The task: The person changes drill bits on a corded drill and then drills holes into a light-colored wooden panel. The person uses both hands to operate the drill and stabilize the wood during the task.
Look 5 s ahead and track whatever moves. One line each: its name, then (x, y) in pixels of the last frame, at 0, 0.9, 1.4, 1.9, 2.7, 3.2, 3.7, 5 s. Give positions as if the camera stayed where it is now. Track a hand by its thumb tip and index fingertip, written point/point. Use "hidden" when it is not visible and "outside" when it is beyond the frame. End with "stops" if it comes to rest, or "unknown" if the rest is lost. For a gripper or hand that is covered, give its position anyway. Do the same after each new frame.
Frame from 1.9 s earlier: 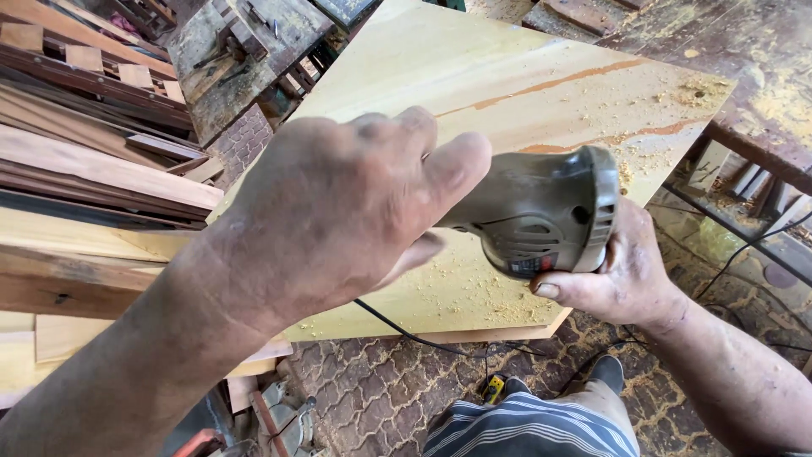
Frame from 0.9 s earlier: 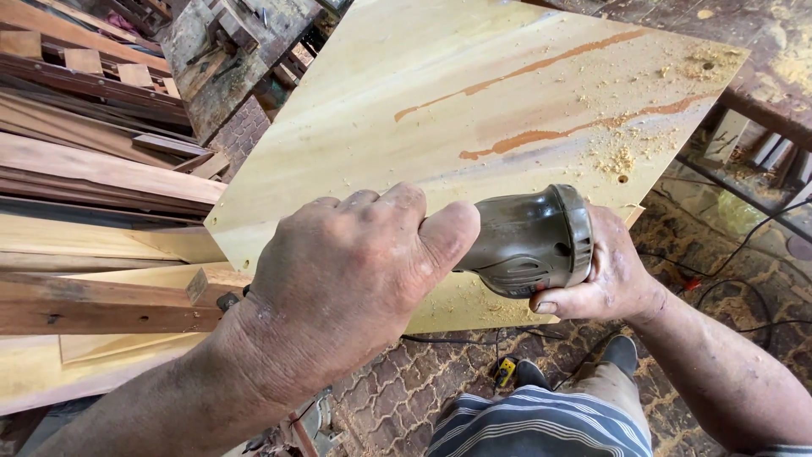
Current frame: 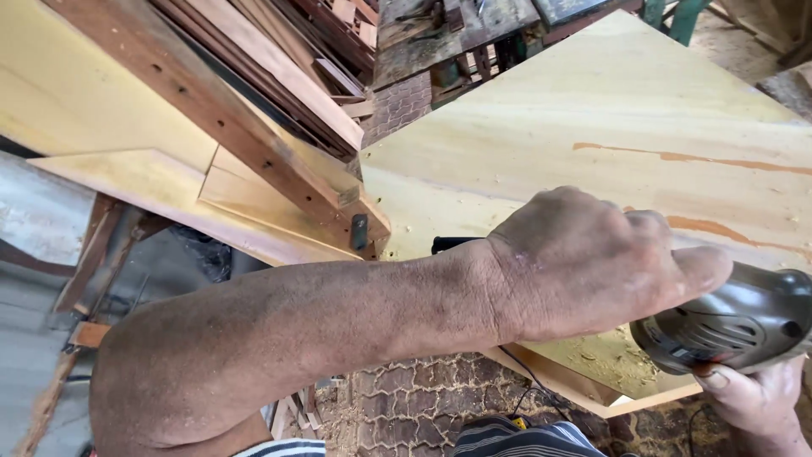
olive-green corded drill: (723, 317) (683, 206) (352, 179) (317, 200) (329, 200) stops
left hand: (680, 266)/(693, 241) (528, 192)/(552, 163) (241, 192)/(229, 181) (239, 199)/(218, 196) (260, 201)/(244, 201) (259, 206)/(248, 202) (264, 207)/(252, 205) (268, 205)/(258, 195)
right hand: (702, 363)/(731, 298) (705, 283)/(683, 231) (451, 238)/(445, 180) (353, 227)/(375, 195) (356, 230)/(378, 210) (359, 234)/(381, 216) (363, 237)/(385, 217) (362, 231)/(378, 210)

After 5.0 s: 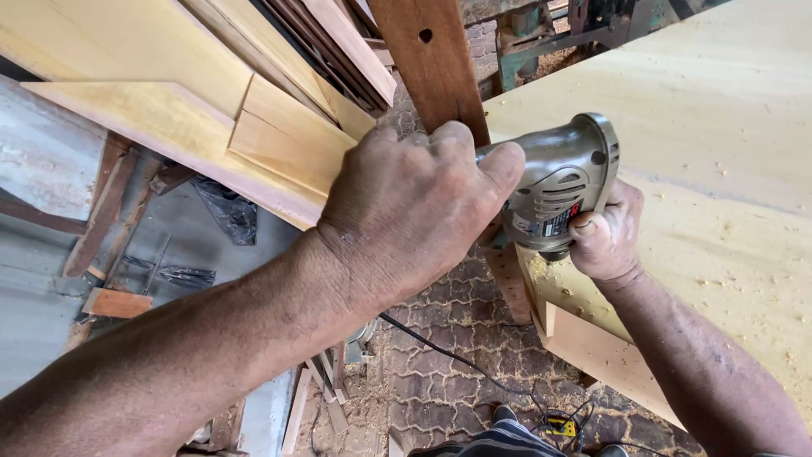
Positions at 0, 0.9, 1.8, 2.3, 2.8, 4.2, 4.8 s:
olive-green corded drill: (556, 178) (562, 194) (550, 201) (543, 199) (544, 200) (455, 196) (302, 211)
left hand: (477, 177)/(470, 159) (474, 193)/(456, 190) (473, 203)/(463, 198) (476, 203)/(469, 199) (480, 211)/(478, 199) (365, 282)/(335, 198) (255, 221)/(250, 192)
right hand: (577, 224)/(558, 189) (560, 229)/(563, 206) (566, 238)/(554, 203) (569, 241)/(548, 209) (570, 238)/(547, 198) (539, 269)/(523, 192) (317, 251)/(352, 207)

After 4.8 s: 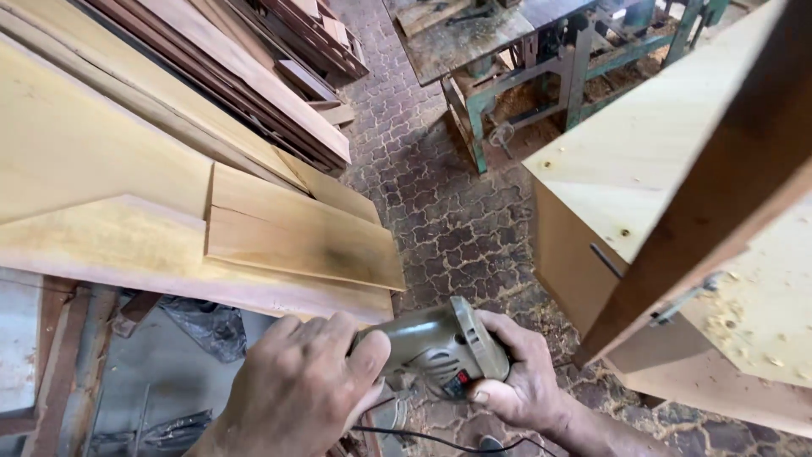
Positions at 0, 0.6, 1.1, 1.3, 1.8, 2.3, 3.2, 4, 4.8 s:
olive-green corded drill: (431, 349) (507, 120) (514, 55) (504, 47) (533, 43) (528, 45) (524, 49) (528, 66) (548, 92)
left hand: (378, 385)/(372, 350) (446, 80)/(419, 86) (459, 10)/(445, 4) (467, 8)/outside (510, 11)/(522, 2) (500, 24)/(515, 13) (494, 27)/(504, 15) (491, 44)/(503, 32) (500, 35)/(510, 27)
right hand: (477, 403)/(467, 317) (517, 171)/(533, 135) (514, 110)/(554, 91) (492, 93)/(558, 68) (508, 61)/(580, 58) (501, 55)/(572, 55) (502, 61)/(569, 63) (507, 83)/(570, 78) (522, 149)/(565, 121)

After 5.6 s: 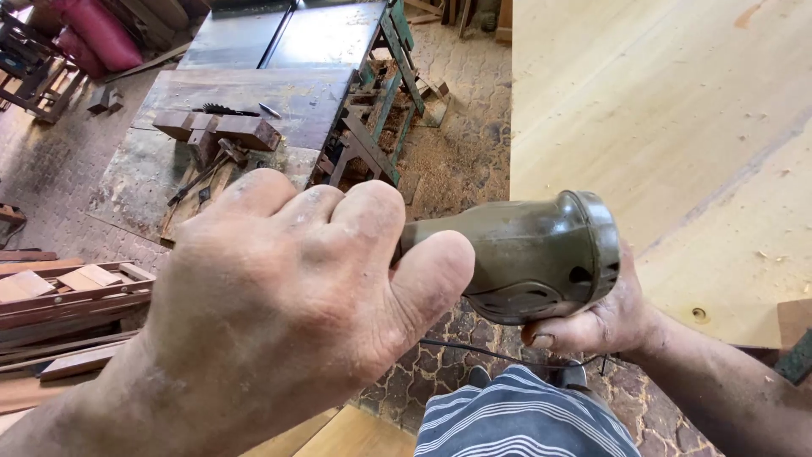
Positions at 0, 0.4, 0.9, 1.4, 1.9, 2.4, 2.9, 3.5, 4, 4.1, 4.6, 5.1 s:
olive-green corded drill: (533, 258) (530, 272) (506, 279) (504, 280) (508, 270) (501, 271) (792, 264) outside outside outside outside outside
left hand: (416, 276)/(413, 257) (447, 294)/(438, 282) (438, 306)/(431, 294) (442, 315)/(443, 299) (436, 298)/(447, 272) (423, 290)/(429, 271) (575, 230)/(634, 170) (797, 185)/outside (795, 237)/(806, 217) (793, 229)/(804, 211) (756, 228)/(766, 212) (739, 228)/(746, 217)
right hand: (541, 344)/(533, 219) (535, 341)/(510, 249) (525, 338)/(503, 260) (529, 336)/(495, 252) (522, 327)/(500, 245) (517, 333)/(499, 246) (718, 397)/(755, 240) outside outside outside outside outside

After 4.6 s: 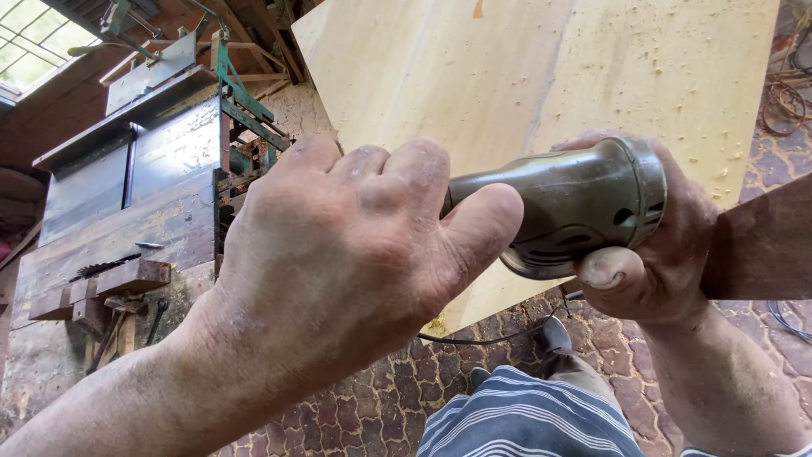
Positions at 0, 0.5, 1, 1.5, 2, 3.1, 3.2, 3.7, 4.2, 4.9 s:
olive-green corded drill: (571, 207) (565, 209) (567, 208) (562, 216) (562, 216) (561, 222) (566, 218) (551, 218) (549, 222) (555, 224)
left hand: (471, 218)/(464, 207) (465, 221)/(458, 214) (472, 224)/(458, 212) (471, 227)/(469, 207) (481, 218)/(480, 197) (473, 230)/(461, 212) (475, 226)/(463, 208) (464, 239)/(457, 223) (460, 243)/(461, 222) (482, 233)/(483, 198)
right hand: (594, 272)/(580, 151) (588, 266)/(573, 157) (589, 267)/(572, 157) (593, 269)/(571, 162) (586, 272)/(559, 184) (579, 277)/(554, 199) (576, 277)/(554, 190) (582, 264)/(558, 177) (586, 264)/(553, 179) (597, 260)/(553, 180)

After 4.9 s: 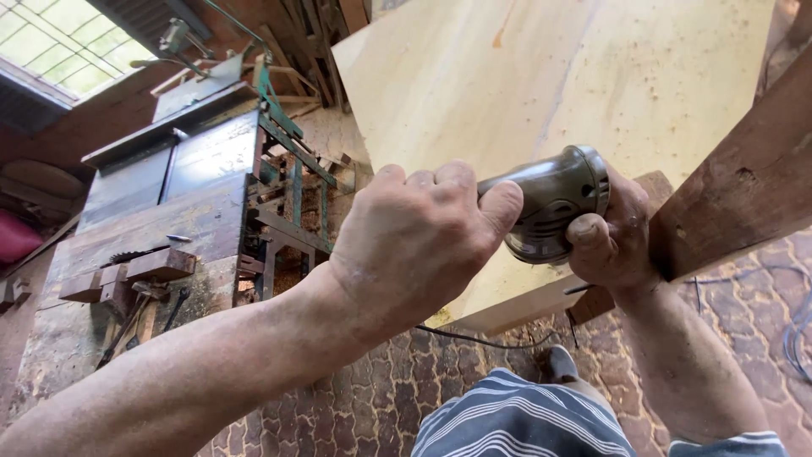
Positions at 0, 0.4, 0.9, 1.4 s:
olive-green corded drill: (549, 201) (548, 202) (546, 196) (335, 300)
left hand: (486, 204)/(489, 174) (485, 211)/(488, 183) (485, 196)/(480, 172) (284, 371)/(298, 292)
right hand: (582, 227)/(552, 174) (586, 217)/(546, 167) (581, 211)/(545, 165) (383, 367)/(373, 212)

